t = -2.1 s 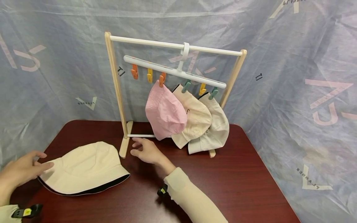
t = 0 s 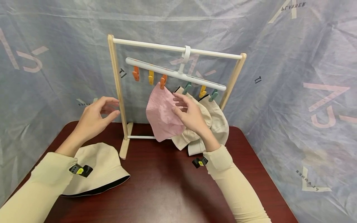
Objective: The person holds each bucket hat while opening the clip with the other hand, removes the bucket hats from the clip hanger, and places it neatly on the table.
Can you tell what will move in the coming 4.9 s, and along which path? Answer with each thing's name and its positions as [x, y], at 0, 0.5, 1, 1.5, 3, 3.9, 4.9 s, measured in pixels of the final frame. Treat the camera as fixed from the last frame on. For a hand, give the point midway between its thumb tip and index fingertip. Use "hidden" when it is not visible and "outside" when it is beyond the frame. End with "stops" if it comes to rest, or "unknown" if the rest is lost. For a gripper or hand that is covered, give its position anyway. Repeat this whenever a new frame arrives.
left hand: [119, 107] [132, 99] [142, 95] [148, 94] [153, 96] stops
right hand: [173, 101] [174, 96] [175, 95] [175, 94] [175, 93] [170, 88] [163, 82]

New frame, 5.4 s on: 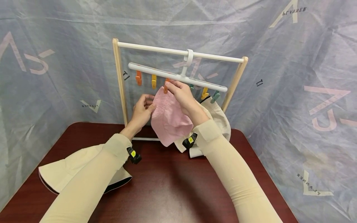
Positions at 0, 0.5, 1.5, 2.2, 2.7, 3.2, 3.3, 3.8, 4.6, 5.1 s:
left hand: [155, 100] [155, 100] [156, 102] [156, 102] [157, 103] [156, 104] [156, 104] [155, 106] [152, 108] [150, 110]

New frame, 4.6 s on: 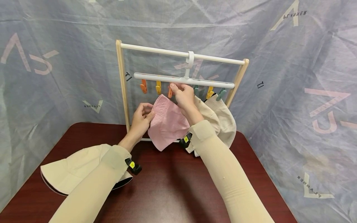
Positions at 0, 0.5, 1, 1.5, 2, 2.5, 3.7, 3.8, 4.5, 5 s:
left hand: [154, 109] [152, 110] [148, 113] [146, 114] [144, 115] stops

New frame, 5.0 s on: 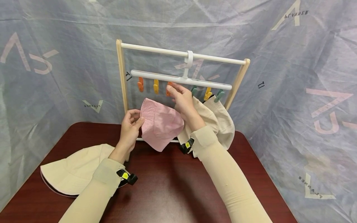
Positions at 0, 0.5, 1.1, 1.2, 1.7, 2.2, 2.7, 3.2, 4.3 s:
left hand: [142, 115] [142, 115] [142, 114] [142, 114] [140, 115] [139, 115] [138, 116] [137, 117] [135, 120]
right hand: [169, 84] [170, 83] [171, 84] [172, 85] [178, 94] [185, 108] [189, 122] [187, 129] [182, 135]

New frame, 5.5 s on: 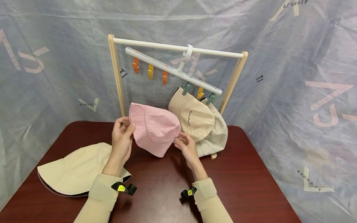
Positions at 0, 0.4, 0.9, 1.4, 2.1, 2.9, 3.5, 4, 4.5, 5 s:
pink bucket hat: [155, 129] [155, 130] [155, 130] [156, 130] [156, 132] [155, 135] [156, 137] [158, 138] [157, 142] [153, 146]
left hand: [132, 121] [132, 121] [132, 121] [131, 122] [130, 125] [129, 127] [130, 133] [131, 137] [129, 143] [124, 149]
right hand: [177, 136] [177, 137] [178, 137] [180, 136] [182, 135] [182, 134] [183, 134] [184, 134] [182, 135] [177, 137]

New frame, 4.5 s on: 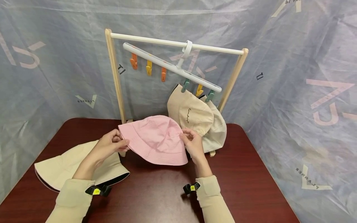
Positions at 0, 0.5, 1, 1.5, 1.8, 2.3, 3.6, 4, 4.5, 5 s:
pink bucket hat: [155, 139] [152, 144] [148, 147] [146, 150] [143, 150] [143, 153] [143, 156] stops
left hand: [127, 141] [122, 147] [118, 152] [114, 156] [112, 158] [112, 160] [112, 164] [112, 165] [111, 166] [109, 166]
right hand: [181, 133] [176, 135] [172, 137] [168, 138] [164, 138] [162, 138] [160, 141] stops

